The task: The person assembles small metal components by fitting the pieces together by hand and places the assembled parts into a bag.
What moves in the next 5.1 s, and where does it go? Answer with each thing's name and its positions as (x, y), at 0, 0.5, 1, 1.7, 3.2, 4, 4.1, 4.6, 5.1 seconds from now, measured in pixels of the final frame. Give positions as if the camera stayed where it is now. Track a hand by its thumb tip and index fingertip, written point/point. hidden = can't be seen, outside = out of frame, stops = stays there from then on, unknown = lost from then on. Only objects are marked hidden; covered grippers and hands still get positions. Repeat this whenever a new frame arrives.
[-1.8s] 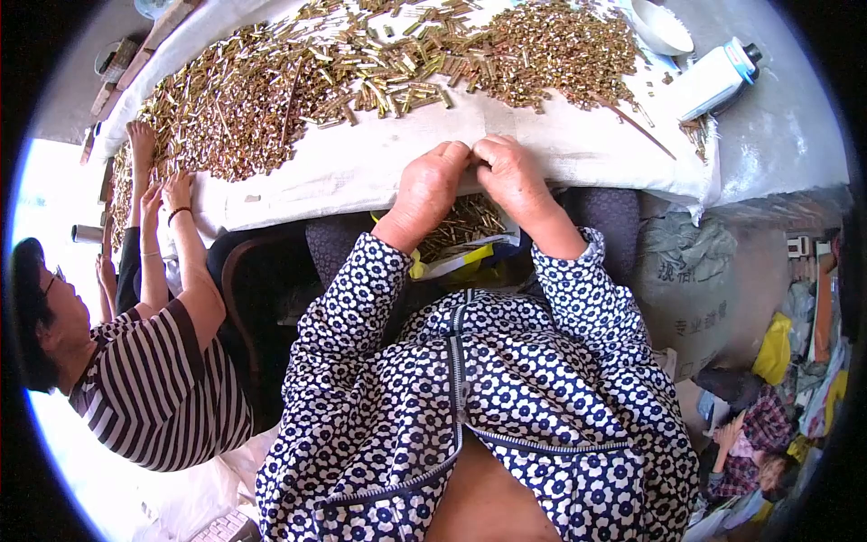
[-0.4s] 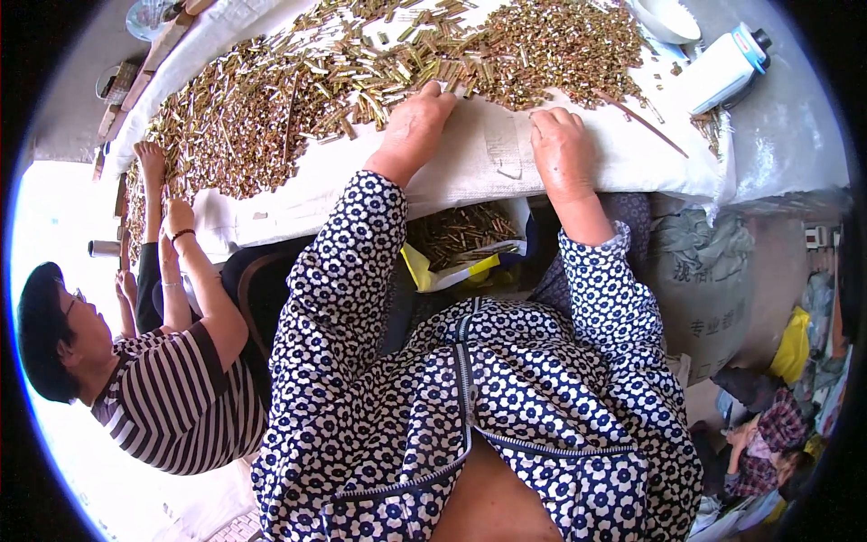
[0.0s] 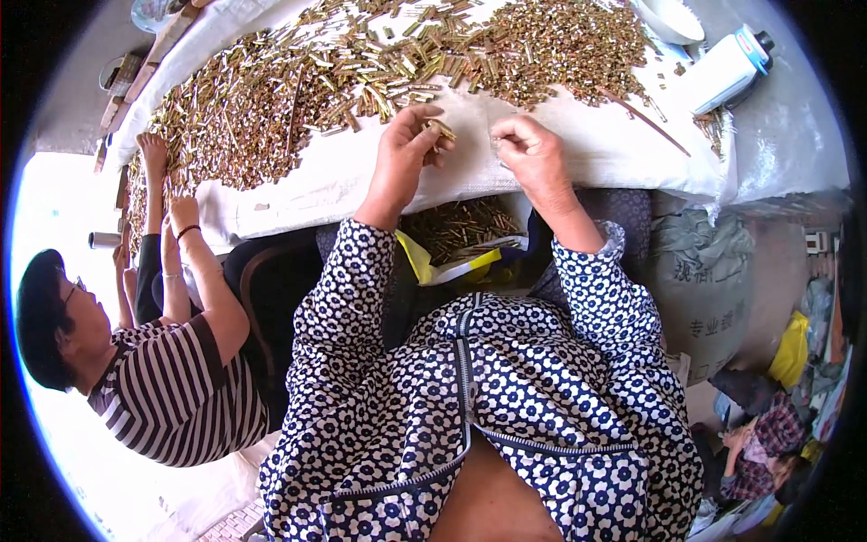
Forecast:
brass-colored metal sleeve: (442, 129) (443, 153) (448, 157) hidden hidden hidden hidden hidden hidden
left hand: (438, 125)/(442, 120) (434, 144)/(440, 145) (435, 149)/(439, 153) (470, 159)/(467, 156) (435, 160)/(436, 152) (450, 159)/(449, 152) (458, 165)/(459, 157) (461, 167)/(465, 163) (388, 102)/(384, 97)
right hand: (502, 144)/(496, 137) (476, 161)/(470, 152) (474, 163)/(470, 154) (490, 165)/(486, 163) (471, 151)/(466, 143) (467, 161)/(464, 158) (473, 168)/(469, 162) (520, 108)/(512, 98) (517, 102)/(515, 96)

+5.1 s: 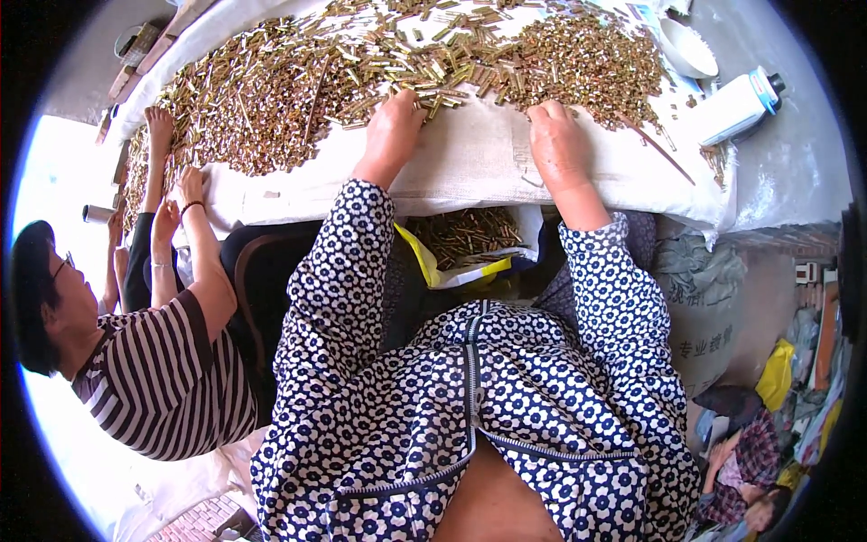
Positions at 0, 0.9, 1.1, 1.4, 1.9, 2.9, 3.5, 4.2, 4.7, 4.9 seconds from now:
brass-colored metal sleeve: hidden (450, 149) (454, 154) (459, 157) (466, 163) (475, 166) hidden hidden hidden hidden
brass-colored metal sleeve: hidden hidden hidden hidden hidden hidden hidden (462, 137) (468, 155) (470, 153)
left hand: (416, 105)/(412, 101) (446, 143)/(447, 142) (448, 145)/(449, 145) (450, 152)/(452, 152) (459, 155)/(457, 155) (476, 156)/(475, 158) (459, 169)/(457, 160) (459, 136)/(457, 127) (454, 150)/(456, 145) (473, 162)/(471, 145)
right hand: (539, 121)/(537, 115) (483, 159)/(485, 154) (482, 163)/(480, 156) (478, 168)/(476, 160) (484, 170)/(482, 162) (531, 127)/(533, 122) (537, 136)/(536, 127) (508, 152)/(502, 145) (487, 168)/(486, 158) (494, 163)/(494, 156)

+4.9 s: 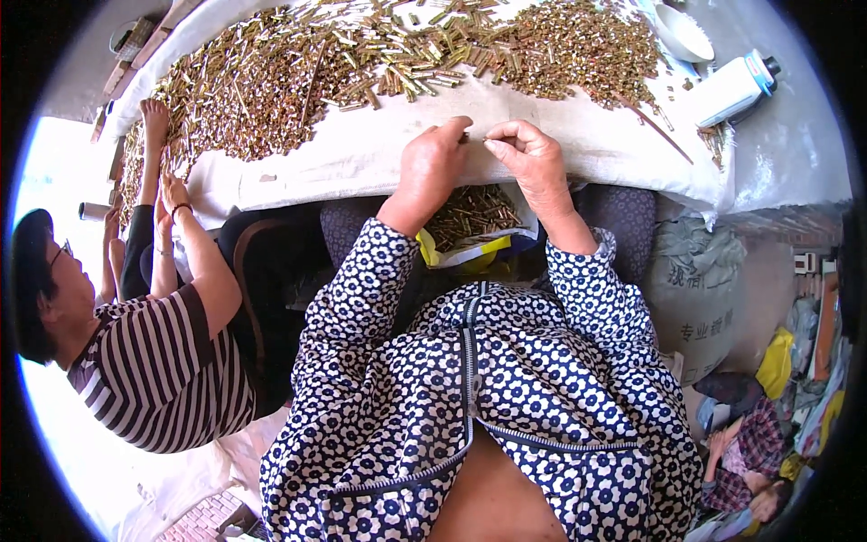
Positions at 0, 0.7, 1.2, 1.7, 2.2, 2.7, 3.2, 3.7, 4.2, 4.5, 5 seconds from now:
brass-colored metal sleeve: hidden hidden hidden hidden hidden (467, 144) (459, 128) (461, 137) (469, 143) (471, 147) hidden
left hand: (467, 145)/(466, 127) (473, 160)/(473, 148) (469, 157)/(466, 150) (479, 156)/(482, 147) (484, 160)/(490, 153) (470, 145)/(473, 148) (468, 131)/(468, 129) (455, 134)/(458, 134) (458, 136)/(464, 138) (462, 141)/(466, 144) (487, 168)/(490, 160)
right hand: (490, 145)/(489, 137) (500, 149)/(495, 144) (494, 152)/(490, 148) (494, 160)/(494, 155) (558, 112)/(559, 97) (548, 106)/(548, 100) (546, 119)/(543, 108) (497, 141)/(493, 133) (490, 148)/(485, 143) (490, 152)/(484, 146) (536, 135)/(536, 117)

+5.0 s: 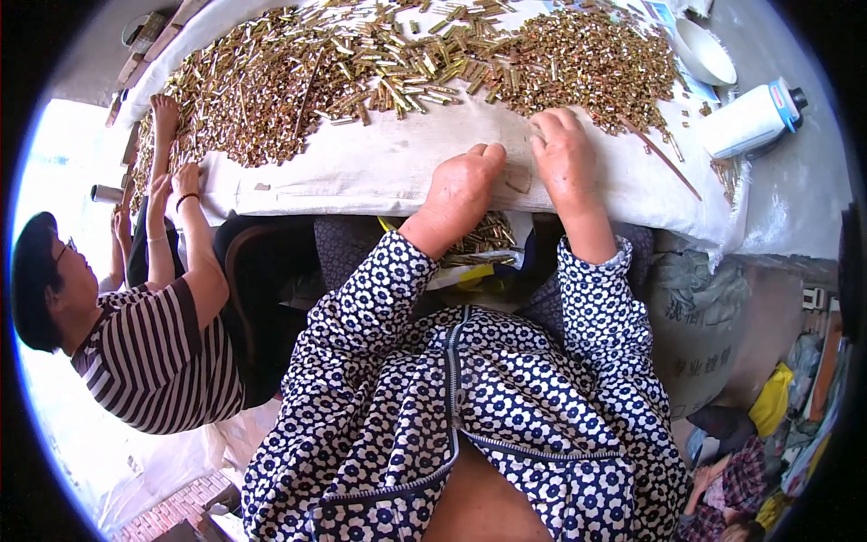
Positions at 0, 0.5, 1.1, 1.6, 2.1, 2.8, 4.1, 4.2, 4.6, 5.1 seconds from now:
brass-colored metal sleeve: hidden hidden (453, 145) (458, 159) (464, 164) hidden hidden hidden hidden hidden
brass-colored metal sleeve: hidden hidden hidden hidden hidden hidden (456, 157) (459, 159) (468, 175) (470, 175)
small metal cone nut: hidden hidden (496, 157) (486, 161) (480, 166) hidden hidden hidden hidden hidden
small metal cone nut: hidden hidden hidden hidden hidden hidden (495, 165) (494, 165) (480, 174) (478, 173)
left hand: (485, 172)/(489, 165) (424, 108)/(431, 99) (449, 142)/(453, 137) (450, 153)/(452, 153) (450, 155)/(453, 160) (483, 176)/(483, 174) (454, 165)/(454, 154) (457, 168)/(457, 156) (468, 182)/(468, 173) (465, 172)/(466, 170)
right hand: (538, 140)/(538, 122) (541, 136)/(541, 126) (503, 159)/(502, 149) (494, 167)/(493, 159) (487, 169)/(483, 162) (505, 178)/(503, 172) (507, 169)/(503, 162) (503, 170)/(500, 163) (489, 178)/(487, 171) (486, 179)/(484, 173)

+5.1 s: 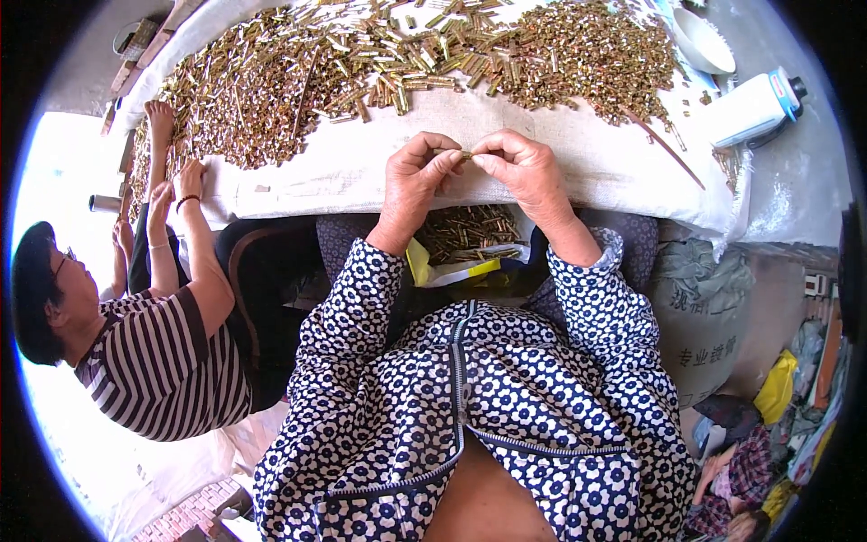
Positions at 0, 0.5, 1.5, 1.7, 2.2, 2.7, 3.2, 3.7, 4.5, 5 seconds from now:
brass-colored metal sleeve: hidden hidden (456, 133) (457, 131) (465, 135) (465, 134) (469, 137) (472, 158) (449, 148) (442, 155)
left hand: (457, 154)/(457, 151) (485, 171)/(489, 164) (444, 128)/(450, 128) (444, 125)/(450, 127) (449, 127)/(455, 128) (451, 127)/(457, 128) (455, 130)/(459, 133) (458, 145)/(464, 152) (445, 145)/(446, 148) (435, 146)/(438, 146)
right hand: (478, 160)/(476, 154) (511, 147)/(511, 133) (513, 139)/(512, 136) (512, 138)/(510, 134) (488, 145)/(483, 134) (483, 142)/(479, 133) (488, 145)/(483, 135) (484, 164)/(482, 153) (478, 167)/(481, 148) (499, 161)/(494, 154)

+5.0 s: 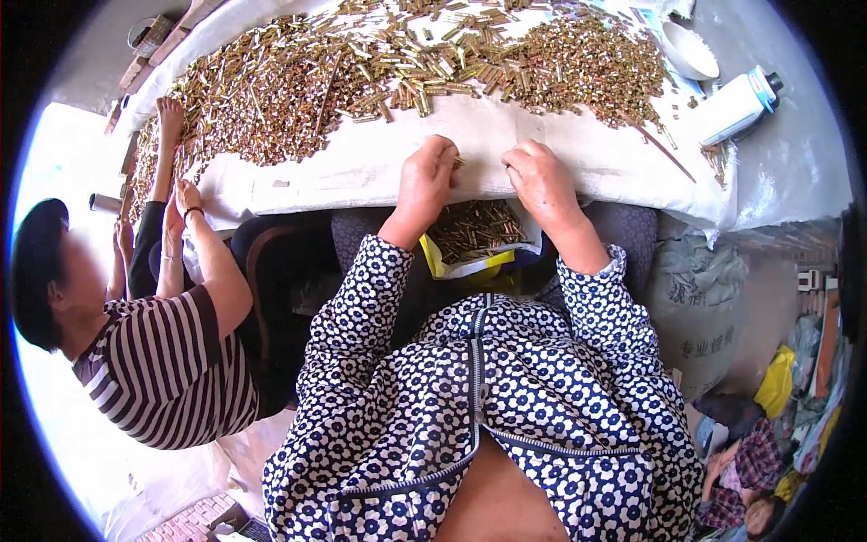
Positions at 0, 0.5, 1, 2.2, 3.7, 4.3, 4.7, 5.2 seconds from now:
brass-colored metal sleeve: hidden hidden (453, 135) (477, 157) hidden hidden hidden hidden
brass-colored metal sleeve: hidden hidden hidden hidden (460, 139) (466, 158) stops
left hand: (452, 152)/(454, 153) (416, 109)/(422, 102) (451, 143)/(452, 133) (475, 159)/(475, 156) (450, 146)/(454, 135) (467, 166)/(466, 158) (469, 158)/(472, 153) (470, 155)/(473, 151)
right hand: (511, 168)/(507, 162) (509, 159)/(499, 152) (508, 153)/(502, 147) (491, 166)/(490, 159) (499, 150)/(496, 144) (492, 161)/(488, 154) (494, 163)/(491, 158) (499, 165)/(494, 158)

